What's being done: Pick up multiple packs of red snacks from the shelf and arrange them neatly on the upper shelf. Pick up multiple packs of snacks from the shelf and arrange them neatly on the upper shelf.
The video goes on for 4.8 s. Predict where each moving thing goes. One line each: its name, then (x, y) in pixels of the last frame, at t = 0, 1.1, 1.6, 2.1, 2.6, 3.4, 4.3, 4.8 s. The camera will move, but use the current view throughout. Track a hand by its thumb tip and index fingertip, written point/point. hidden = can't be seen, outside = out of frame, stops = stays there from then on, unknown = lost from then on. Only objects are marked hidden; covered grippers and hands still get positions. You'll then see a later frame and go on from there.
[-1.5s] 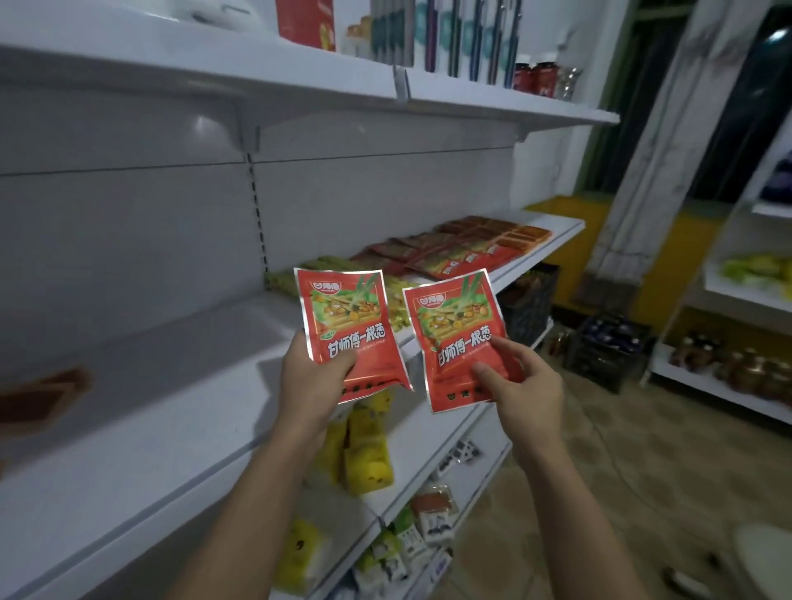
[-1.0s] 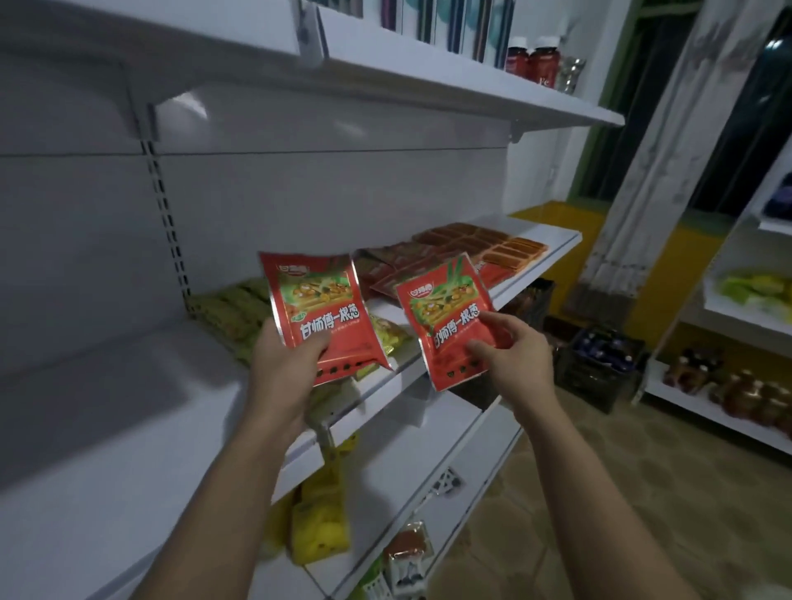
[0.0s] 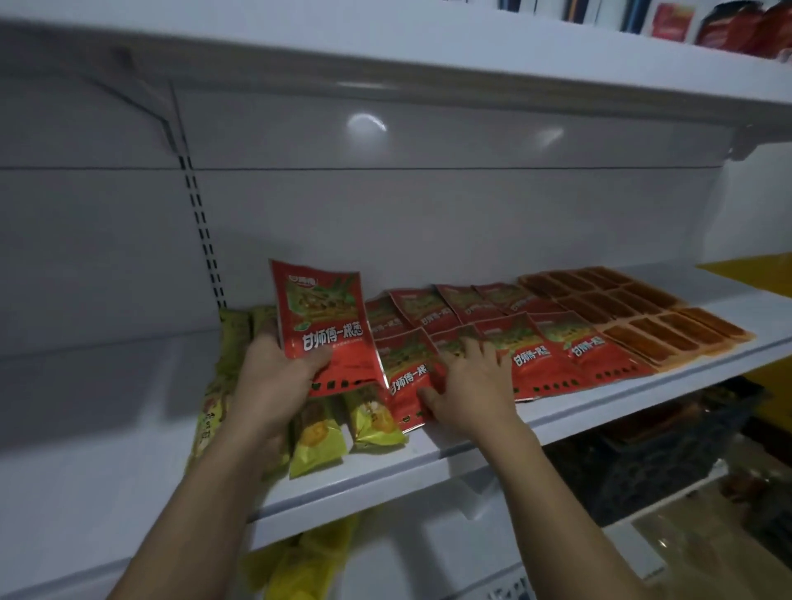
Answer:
red snack bag: (410, 375) (428, 379) (428, 379) (428, 379) (428, 379) hidden hidden hidden
red snack bag: (327, 328) (373, 303) (382, 314) (384, 318) (384, 318) hidden hidden hidden
left hand: (336, 344)/(325, 330) (359, 331)/(336, 303) (372, 337)/(346, 309) (363, 349)/(328, 340) (150, 413)/(82, 362) unknown
right hand: (416, 382)/(430, 355) (384, 314)/(382, 287) (395, 321)/(415, 326) (390, 300)/(392, 260) (178, 386)/(184, 290) unknown

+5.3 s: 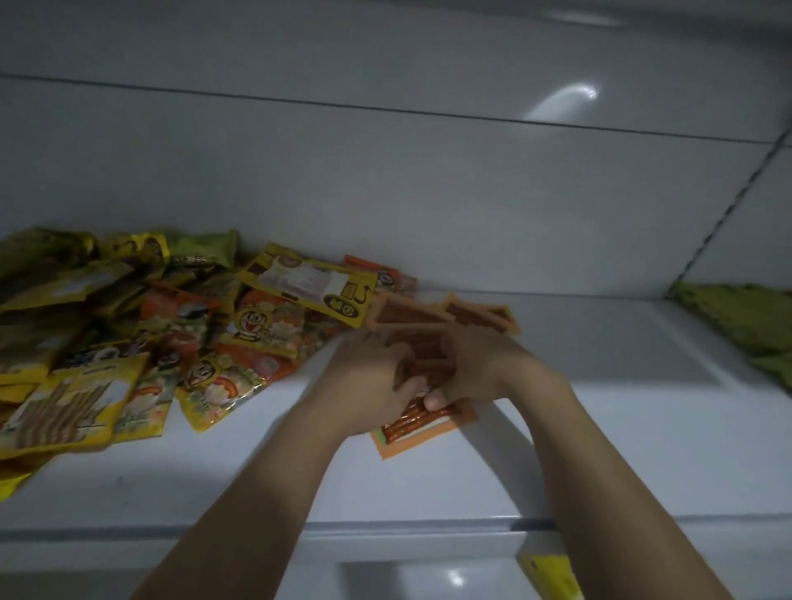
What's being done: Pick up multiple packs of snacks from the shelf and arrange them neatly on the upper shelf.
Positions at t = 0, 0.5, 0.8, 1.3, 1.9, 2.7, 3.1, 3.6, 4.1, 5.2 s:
stack of orange spicy strip packs: (427, 365) (442, 376) (396, 317) (342, 309) (379, 312) (355, 318) (342, 312) (346, 311) (352, 316) (397, 325)
orange spicy strip pack: (421, 423) (421, 423) (421, 423) (421, 423) (421, 423) (435, 397) (390, 299) (393, 287) hidden hidden
left hand: (423, 378)/(403, 371) (411, 368)/(400, 360) (401, 331)/(367, 323) (326, 315)/(321, 314) (350, 309)/(344, 306) (350, 322)/(336, 319) (338, 313)/(328, 317) (330, 307)/(326, 311) (361, 324)/(336, 320) (400, 332)/(376, 316)
right hand: (421, 414)/(426, 353) (436, 389)/(443, 373) (393, 317)/(396, 318) (393, 350)/(370, 306) (382, 309)/(391, 318) (418, 388)/(426, 366) (392, 288)/(409, 287) (404, 280)/(415, 284) (419, 292)/(431, 284) (456, 327)/(478, 323)

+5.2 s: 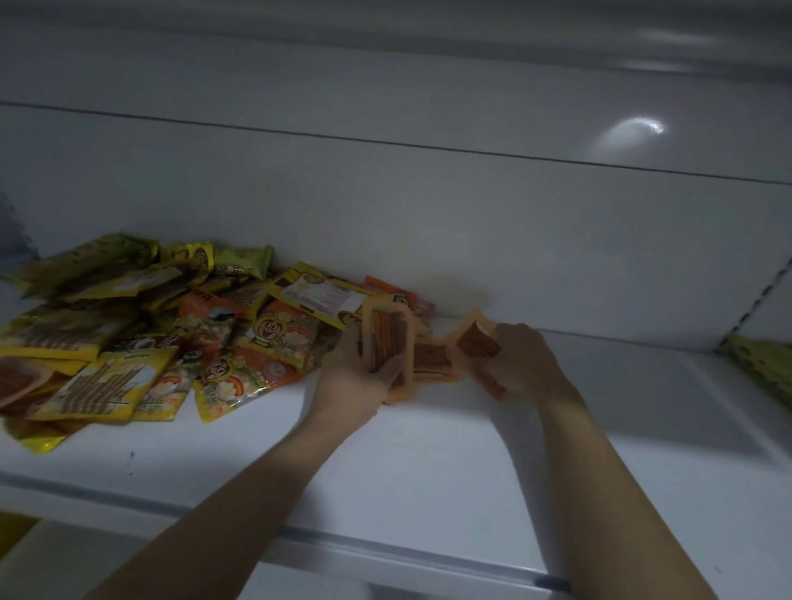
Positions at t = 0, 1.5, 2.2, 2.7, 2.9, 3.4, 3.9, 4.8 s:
stack of orange spicy strip packs: (387, 346) (361, 328) (457, 357) outside outside hidden hidden hidden
stack of orange spicy strip packs: (478, 350) (443, 347) (553, 428) outside hidden hidden hidden hidden
left hand: (401, 355)/(380, 336) (377, 342)/(355, 324) (472, 371)/(451, 342) outside outside unknown
right hand: (463, 356)/(488, 355) (456, 347)/(460, 363) (556, 415)/(559, 398) outside unknown

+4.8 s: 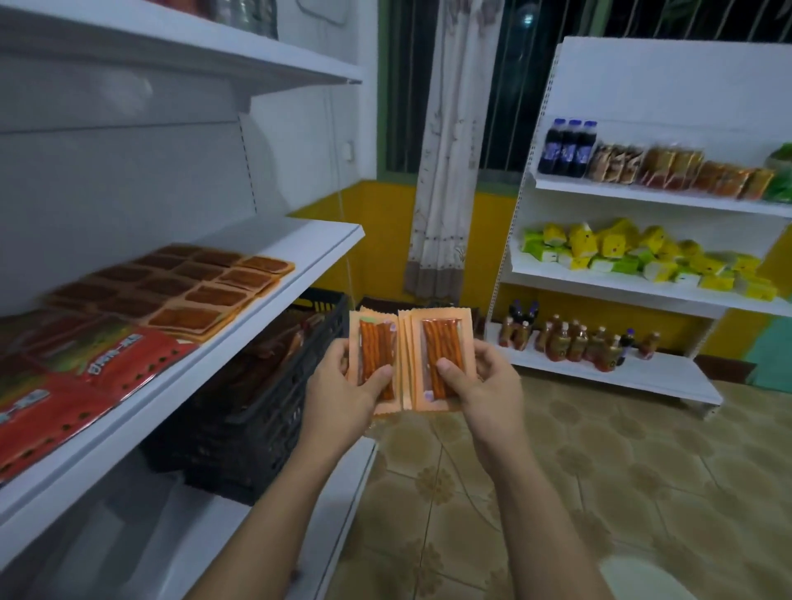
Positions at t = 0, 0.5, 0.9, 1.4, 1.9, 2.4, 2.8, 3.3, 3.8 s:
stack of orange spicy strip packs: (376, 360) (320, 273) (198, 258) (74, 249) (37, 245) (48, 262) (39, 275) (49, 248) (40, 228)
stack of orange spicy strip packs: (441, 358) (353, 265) (232, 251) (103, 232) (98, 222) (84, 281) (82, 288) hidden hidden
left hand: (389, 367)/(373, 350) (333, 271)/(323, 262) (197, 247)/(202, 246) (100, 242)/(89, 242) (43, 230)/(22, 249) (50, 239)/(38, 270) (32, 256)/(34, 278) (46, 234)/(28, 252) (76, 217)/(45, 232)
right hand: (440, 360)/(448, 342) (355, 265)/(360, 256) (234, 250)/(237, 243) (103, 237)/(114, 242) (99, 220)/(120, 227) (85, 274)/(94, 269) (92, 279)/(100, 277) (61, 235)/(44, 229) (88, 228)/(55, 195)

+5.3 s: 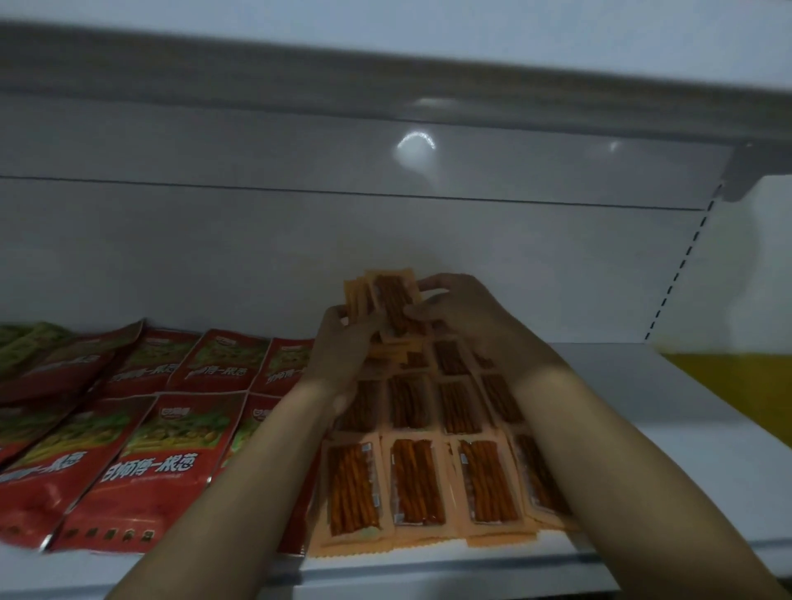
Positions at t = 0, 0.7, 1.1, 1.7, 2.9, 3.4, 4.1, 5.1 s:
stack of orange spicy strip packs: (368, 315) (382, 323) (393, 332) (414, 319) (424, 347) (397, 328) (329, 328) (326, 359)
left hand: (388, 308)/(373, 309) (385, 327)/(371, 323) (397, 336)/(379, 334) (444, 323)/(416, 320) (431, 346)/(428, 342) (416, 332)/(388, 324) (325, 323)/(317, 319) (326, 353)/(319, 355)
right hand: (404, 314)/(410, 293) (457, 349)/(462, 339) (447, 352)/(460, 345) (451, 308)/(455, 311) (492, 350)/(499, 349) (423, 325)/(418, 297) (402, 370)/(393, 354) (356, 337)/(357, 332)

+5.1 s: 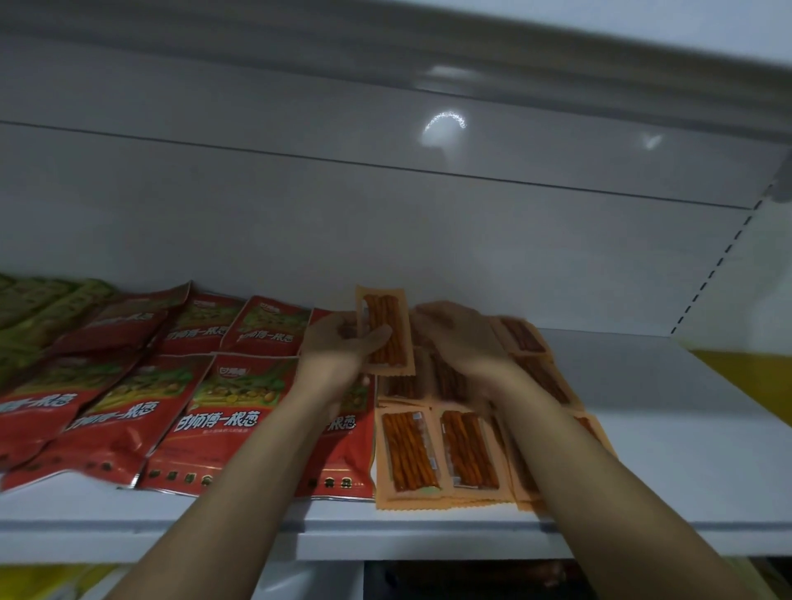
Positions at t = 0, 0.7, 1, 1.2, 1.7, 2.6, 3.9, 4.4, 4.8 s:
stack of orange spicy strip packs: (385, 330) (408, 369) (410, 374) (411, 375) (406, 376) (406, 376) hidden hidden hidden
left hand: (386, 324)/(377, 326) (412, 361)/(416, 341) (408, 382)/(423, 362) (410, 381)/(423, 362) (415, 377)/(416, 359) (10, 468)/outside unknown
right hand: (413, 311)/(410, 307) (460, 365)/(456, 356) (458, 367)/(451, 363) (442, 374)/(443, 377) (442, 377)/(448, 381) (67, 438)/(73, 318) unknown

